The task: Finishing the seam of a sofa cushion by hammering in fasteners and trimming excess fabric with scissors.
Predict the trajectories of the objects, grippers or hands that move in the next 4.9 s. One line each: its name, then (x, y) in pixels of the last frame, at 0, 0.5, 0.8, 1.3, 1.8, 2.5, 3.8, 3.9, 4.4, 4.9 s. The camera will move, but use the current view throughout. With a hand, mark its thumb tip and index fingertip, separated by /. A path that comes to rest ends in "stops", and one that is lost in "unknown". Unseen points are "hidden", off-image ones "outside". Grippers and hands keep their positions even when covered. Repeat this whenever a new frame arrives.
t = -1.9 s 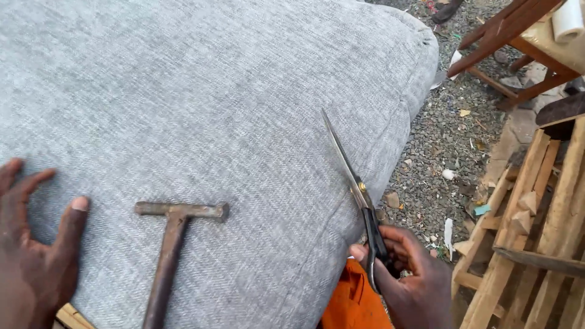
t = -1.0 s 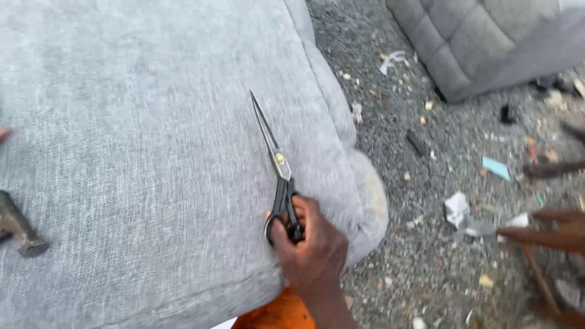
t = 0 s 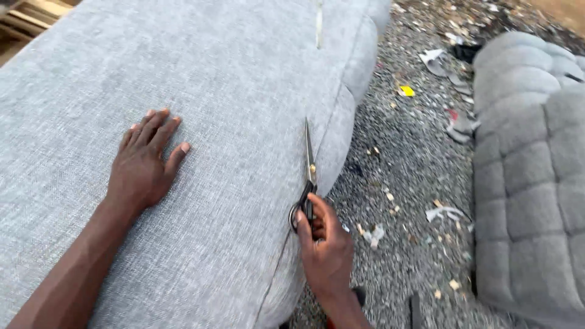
black-handled tailor's scissors: (312, 175) (255, 90) (247, 66) (252, 68) (272, 90) (275, 97) (311, 86) (310, 85) (304, 97) (304, 100)
left hand: (185, 146)/(172, 119) (210, 140)/(170, 115) (223, 123)/(206, 108) (202, 101)/(203, 111) (285, 217)/(279, 202) (279, 170)/(226, 155) (280, 166)/(225, 151) (281, 166)/(225, 151) (277, 168)/(223, 144) (279, 169)/(225, 144)
right hand: (297, 220)/(311, 199) (270, 134)/(271, 122) (269, 113)/(269, 107) (275, 114)/(274, 111) (280, 118)/(279, 117) (292, 131)/(309, 116) (322, 99)/(301, 131) (317, 105)/(301, 139) (293, 143)/(305, 152) (285, 159)/(313, 160)

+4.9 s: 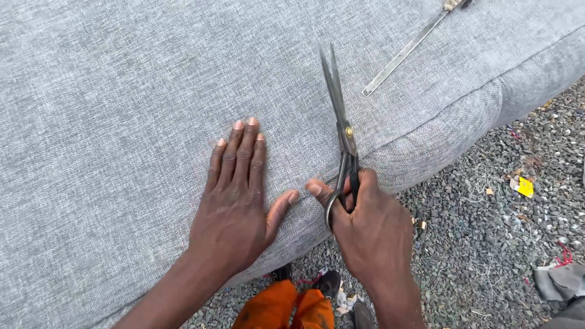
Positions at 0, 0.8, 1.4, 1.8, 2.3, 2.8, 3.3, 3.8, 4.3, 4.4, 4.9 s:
black-handled tailor's scissors: (347, 139) (320, 107) (344, 85) stops
left hand: (294, 192)/(255, 135) (303, 192)/(266, 129) (299, 190)/(264, 129) (287, 185)/(263, 126) (290, 168)/(237, 121) (293, 197)/(265, 130) (297, 201)/(266, 129) stops
right hand: (312, 184)/(345, 202) (352, 163)/(360, 126) (326, 166)/(323, 129) (302, 179)/(297, 147) (295, 170)/(315, 123) (296, 192)/(323, 110) (298, 169)/(321, 112) stops

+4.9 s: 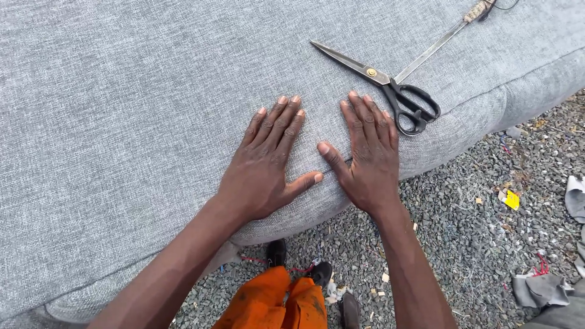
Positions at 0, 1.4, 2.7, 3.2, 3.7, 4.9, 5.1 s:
right hand: (321, 148)/(343, 102) (320, 147)/(342, 102) (319, 139)/(338, 98) (318, 139)/(339, 98) (320, 137)/(340, 98) (338, 153)/(339, 124) (346, 146)/(339, 125)

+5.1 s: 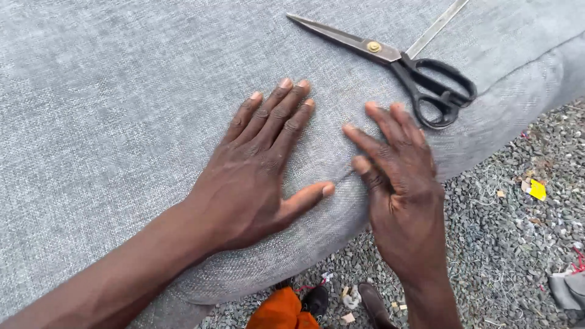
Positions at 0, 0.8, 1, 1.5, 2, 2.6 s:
left hand: (327, 187)/(304, 99) (307, 154)/(305, 95) stops
right hand: (355, 161)/(343, 134) (376, 168)/(365, 138) (379, 171)/(367, 144) (382, 173)/(371, 143) stops

